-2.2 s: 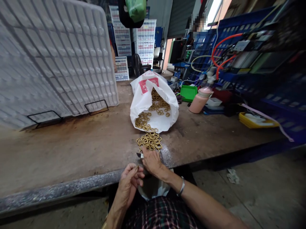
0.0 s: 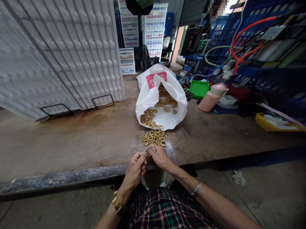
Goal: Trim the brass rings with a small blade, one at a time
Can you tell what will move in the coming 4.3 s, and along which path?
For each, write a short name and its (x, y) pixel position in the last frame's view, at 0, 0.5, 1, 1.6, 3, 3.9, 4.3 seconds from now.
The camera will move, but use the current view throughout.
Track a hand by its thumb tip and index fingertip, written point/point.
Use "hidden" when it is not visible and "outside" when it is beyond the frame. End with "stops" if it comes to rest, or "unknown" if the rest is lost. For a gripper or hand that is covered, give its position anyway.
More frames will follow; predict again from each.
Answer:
small blade with white-wrapped handle: (153, 149) (148, 157) (151, 145) (145, 140) (152, 144) (152, 147) (148, 151)
brass ring: (146, 154) (145, 156) (145, 157) (135, 164) hidden hidden hidden
brass ring: hidden hidden hidden hidden (145, 146) (146, 153) (143, 152)
left hand: (145, 154)/(145, 159) (145, 153)/(145, 158) (144, 156)/(144, 161) (137, 153)/(138, 157) (146, 147)/(147, 149) (145, 151)/(145, 155) (142, 152)/(143, 155)
right hand: (148, 149)/(147, 153) (150, 158)/(147, 158) (156, 147)/(151, 143) (147, 142)/(147, 140) (147, 142)/(149, 152) (146, 146)/(147, 151) (151, 152)/(146, 150)

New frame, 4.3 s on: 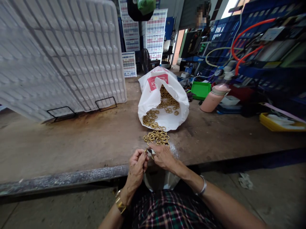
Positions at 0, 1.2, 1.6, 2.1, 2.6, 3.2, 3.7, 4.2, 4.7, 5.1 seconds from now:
small blade with white-wrapped handle: (151, 151) (156, 157) (156, 154) (156, 152) (156, 151) (151, 158) (153, 152) (155, 149) (159, 147) (158, 149)
brass ring: (146, 152) (141, 157) hidden hidden hidden hidden hidden hidden hidden hidden
brass ring: hidden (155, 147) (154, 149) (149, 156) (150, 155) (148, 156) (152, 160) hidden hidden hidden
brass ring: hidden hidden hidden hidden hidden hidden hidden hidden (154, 145) (149, 152)
left hand: (145, 152)/(146, 155) (142, 154)/(141, 155) (145, 154)/(143, 157) (149, 155)/(150, 158) (150, 155)/(150, 159) (149, 154)/(148, 159) (150, 159)/(150, 166) (145, 157)/(145, 158) (146, 157)/(144, 156) (147, 152)/(147, 152)
right hand: (154, 153)/(149, 150) (157, 158)/(156, 154) (156, 155)/(155, 153) (151, 152)/(152, 158) (151, 152)/(152, 156) (155, 160)/(150, 159) (158, 156)/(154, 153) (157, 151)/(154, 146) (156, 147)/(154, 146) (151, 149)/(152, 155)

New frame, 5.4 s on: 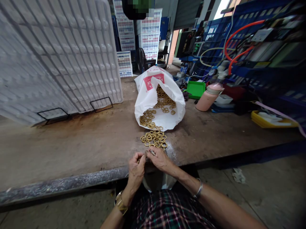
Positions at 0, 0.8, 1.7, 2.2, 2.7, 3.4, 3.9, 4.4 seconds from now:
small blade with white-wrapped handle: (153, 152) (155, 150) (149, 146) (147, 142) (149, 144) (149, 149) stops
brass ring: hidden hidden hidden hidden (144, 149) (142, 152) (143, 155) (143, 156)
left hand: (146, 154)/(146, 158) (147, 155)/(146, 158) (140, 155)/(141, 160) (138, 157)/(139, 158) (141, 154)/(140, 153) (143, 152)/(144, 155) (143, 154)/(143, 157) (142, 155)/(142, 159)
right hand: (147, 151)/(150, 157) (151, 150)/(150, 155) (153, 149)/(150, 144) (147, 144)/(147, 141) (146, 147)/(145, 147) (144, 149)/(147, 155) (145, 149)/(149, 156) (144, 150)/(146, 158)

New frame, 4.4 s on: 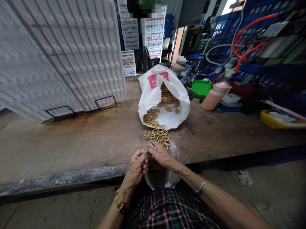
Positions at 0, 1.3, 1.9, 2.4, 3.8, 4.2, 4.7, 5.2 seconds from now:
small blade with white-wrapped handle: (154, 146) (149, 153) (155, 148) (157, 145) (154, 149) (154, 151) (155, 150) (150, 156)
brass ring: (147, 153) (146, 154) (152, 157) hidden hidden hidden hidden hidden
brass ring: hidden hidden hidden (155, 146) (148, 153) (148, 154) (148, 154) (147, 157)
left hand: (146, 152)/(146, 157) (144, 152)/(144, 157) (149, 157)/(148, 163) (144, 154)/(144, 153) (148, 152)/(149, 154) (149, 153)/(148, 157) (147, 154)/(146, 158) (146, 155)/(146, 159)
right hand: (147, 147)/(150, 156) (154, 157)/(148, 155) (159, 151)/(155, 148) (156, 147)/(156, 144) (149, 149)/(151, 154) (149, 151)/(150, 155) (151, 150)/(149, 154) (154, 159)/(149, 158)

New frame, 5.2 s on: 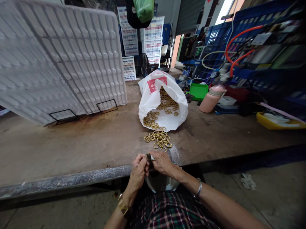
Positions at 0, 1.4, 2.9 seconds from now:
small blade with white-wrapped handle: (151, 157) (155, 150) (156, 151)
left hand: (147, 155)/(147, 160) (145, 166)/(143, 167) unknown
right hand: (154, 160)/(150, 159) (160, 151)/(155, 147) (153, 153)/(157, 157)

